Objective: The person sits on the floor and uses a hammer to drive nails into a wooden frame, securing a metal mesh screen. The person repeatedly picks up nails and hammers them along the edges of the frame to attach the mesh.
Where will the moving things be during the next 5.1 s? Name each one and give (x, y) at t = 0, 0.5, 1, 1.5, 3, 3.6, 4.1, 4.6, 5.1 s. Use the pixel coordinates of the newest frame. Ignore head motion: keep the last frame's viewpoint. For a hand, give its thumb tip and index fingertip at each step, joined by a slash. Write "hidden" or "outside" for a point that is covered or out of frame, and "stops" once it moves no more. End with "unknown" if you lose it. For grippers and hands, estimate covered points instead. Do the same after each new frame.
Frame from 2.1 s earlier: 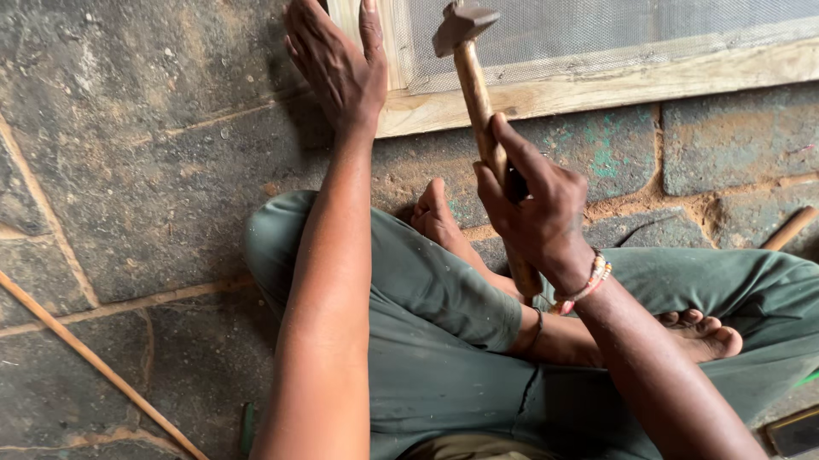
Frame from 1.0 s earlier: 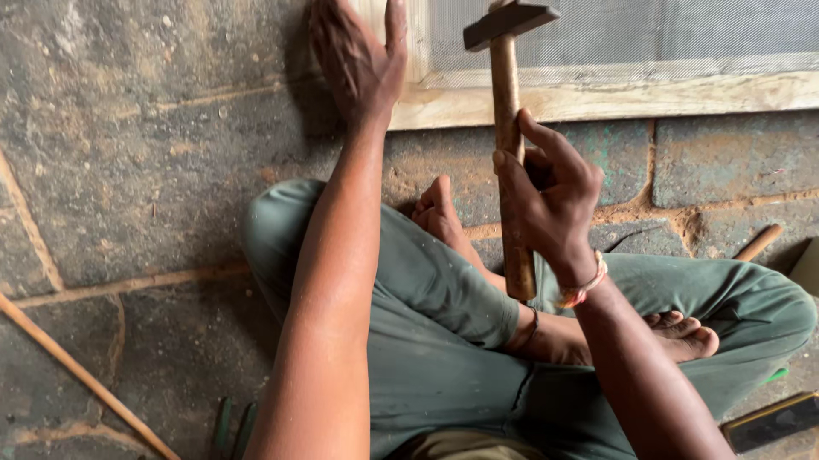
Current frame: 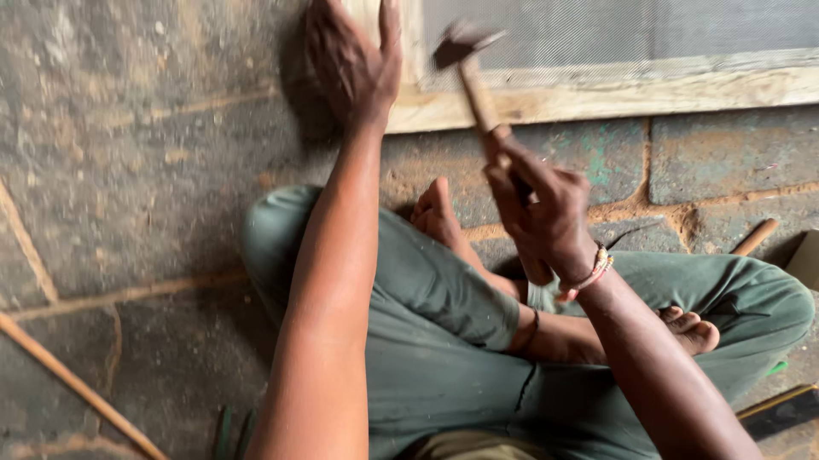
wooden-handled hammer: (491, 134) (485, 136) (487, 146) (584, 285) stops
wooden frame with mesh screen: (595, 54) (595, 54) (595, 54) (595, 54) (595, 54) (595, 54) (595, 54) (595, 54) outside
left hand: outside outside (383, 6)/outside outside outside outside (539, 135)/(554, 128) (498, 104)/(518, 94) outside
right hand: (490, 166)/(499, 136) (486, 162)/(483, 127) (491, 174)/(492, 138) (590, 246)/(598, 247) (552, 151)/(555, 143) (526, 154)/(538, 151) (540, 146)/(548, 146) (562, 130)/(581, 123) (638, 120)/(653, 108)

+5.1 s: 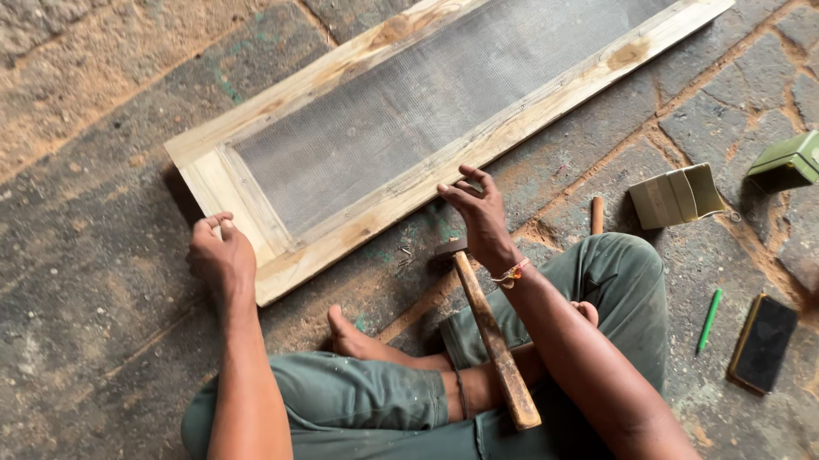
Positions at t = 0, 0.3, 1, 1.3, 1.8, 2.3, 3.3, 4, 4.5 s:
wooden-handled hammer: (488, 326) (488, 326) (509, 306) (512, 307) (522, 307) (468, 189) (461, 210) (455, 226) (447, 216)
wooden frame with mesh screen: (442, 112) (444, 105) (393, 180) stops
small metal nail: hidden hidden (370, 194) (379, 204) (380, 210) (378, 216) (382, 221) stops
left hand: (228, 221)/(230, 217) (290, 220)/(292, 209) (369, 193)/(370, 189) (379, 200)/(375, 202) (383, 203)/(373, 208) (378, 210)/(371, 213) (385, 215)/(375, 218) (381, 218)/(375, 213) (362, 226)/(360, 202)
right hand: (447, 191)/(464, 169) (470, 196)/(489, 181) (478, 293)/(474, 268) (481, 294)/(475, 265) (487, 291)/(480, 271) (451, 203)/(436, 176) (446, 232)/(443, 199) (450, 244)/(443, 216) (441, 239)/(435, 211)

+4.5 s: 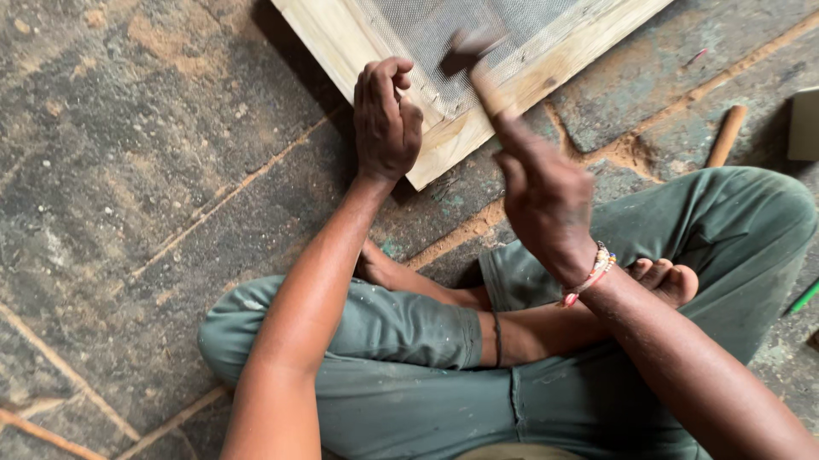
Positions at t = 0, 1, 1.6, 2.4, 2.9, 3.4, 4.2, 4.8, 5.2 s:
wooden-handled hammer: (514, 138) (516, 140) (496, 169) (504, 151) (505, 153) (576, 219) (582, 233) (575, 236) (588, 241)
left hand: (402, 109)/(404, 74) (396, 110)/(397, 76) (395, 100)/(395, 75) (389, 88)/(392, 61) (388, 94)/(389, 59) (433, 180)/(426, 104) (469, 176)/(451, 180) (492, 183)/(485, 187) (545, 217)/(540, 216)
right hand: (499, 155)/(502, 116) (505, 149)/(510, 114) (481, 179)/(477, 142) (492, 156)/(481, 123) (493, 160)/(486, 127) (572, 209)/(583, 171) (584, 214)/(583, 180) (561, 228)/(577, 187) (550, 230)/(559, 223)

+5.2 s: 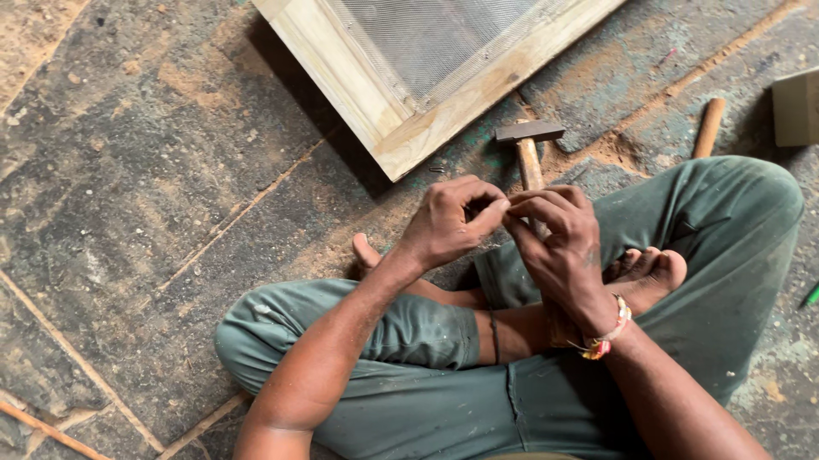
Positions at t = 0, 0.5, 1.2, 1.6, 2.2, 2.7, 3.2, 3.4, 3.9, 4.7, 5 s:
wooden-handled hammer: (540, 224) (540, 224) (540, 228) (509, 91) (471, 64) (470, 80) (468, 82) (460, 90) (443, 93) (440, 91) (433, 100)
small metal nail: (507, 207) (368, 56) (371, 55) (371, 58) (373, 59) (375, 63) (383, 57) (385, 60) (381, 65) hidden hidden
left hand: (502, 207)/(500, 207) (365, 56)/(365, 63) (366, 53)/(358, 56) (359, 49)/(354, 57) (356, 52)/(353, 60) (365, 63)/(365, 57) (382, 58)/(372, 66) (385, 62)/(374, 67) (381, 70)/(373, 71) (355, 65)/(352, 40) (351, 69)/(348, 39)
right hand: (506, 218)/(513, 210) (500, 226)/(529, 178) (516, 225)/(536, 182) (497, 114)/(502, 50) (462, 80)/(452, 34) (461, 105)/(460, 50) (463, 106)/(463, 54) (457, 119)/(457, 69) (455, 126)/(444, 85) (455, 117)/(434, 87) (444, 129)/(431, 88)

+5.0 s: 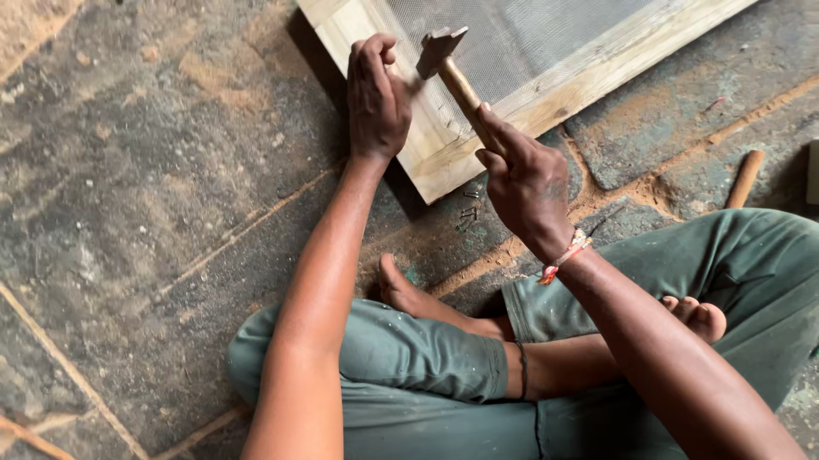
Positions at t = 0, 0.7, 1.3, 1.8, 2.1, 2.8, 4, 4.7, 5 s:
wooden-handled hammer: (486, 125) (503, 121) (488, 136) (493, 129) (497, 131) (553, 193) (594, 264) (591, 250) (625, 234)
left hand: (388, 75)/(390, 43) (385, 75)/(386, 40) (380, 71)/(383, 42) (380, 67)/(379, 43) (381, 65)/(378, 40) (379, 60)/(392, 38) (464, 153)/(457, 162) outside/(380, 4) (389, 7)/(381, 9)
right hand: (487, 153)/(482, 110) (490, 141)/(516, 91) (481, 159)/(491, 109) (496, 152)/(485, 113) (501, 147)/(487, 112) (545, 217)/(559, 167) (590, 257)/(592, 220) (590, 251)/(590, 212) (616, 242)/(634, 198)

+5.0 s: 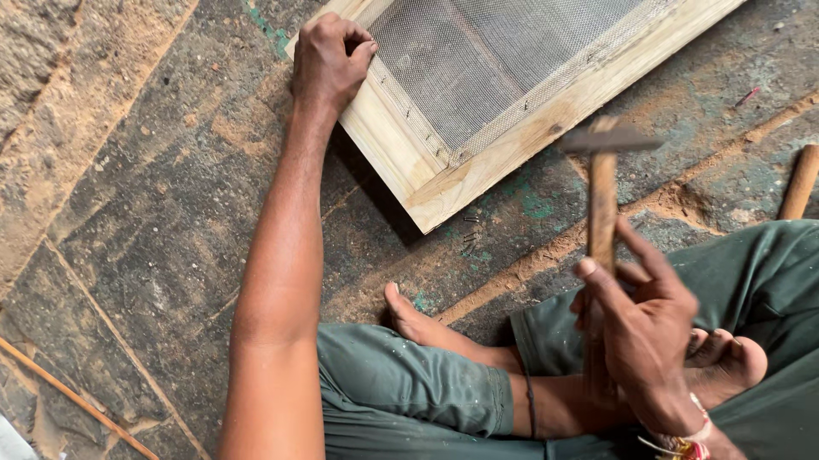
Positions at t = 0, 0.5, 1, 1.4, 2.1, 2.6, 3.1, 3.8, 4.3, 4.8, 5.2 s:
wooden-handled hammer: (601, 256) (478, 70) (481, 78) (466, 85) (468, 92) (453, 93) (452, 97) (447, 105) (433, 114) (439, 130) (448, 116)
small metal nail: (375, 45) (381, 46) (379, 50) (378, 59) (380, 50) (383, 54) (383, 66) (383, 66) (383, 66) hidden hidden
left hand: (369, 43)/(361, 46) (369, 36)/(362, 35) (368, 45)/(366, 52) (368, 53)/(365, 42) (378, 52)/(372, 56) (380, 57)/(370, 58) (348, 65)/(335, 44) (349, 62)/(317, 46) (349, 57)/(317, 39) (348, 59)/(325, 48) (349, 62)/(322, 49)
right hand: (587, 266)/(617, 214) (458, 76)/(453, 25) (457, 75)/(461, 56) (460, 93)/(450, 50) (458, 96)/(452, 47) (447, 99)/(435, 63) (452, 102)/(439, 69) (449, 108)/(434, 76) (429, 120)/(418, 83) (432, 132)/(441, 90) (431, 122)/(434, 87)

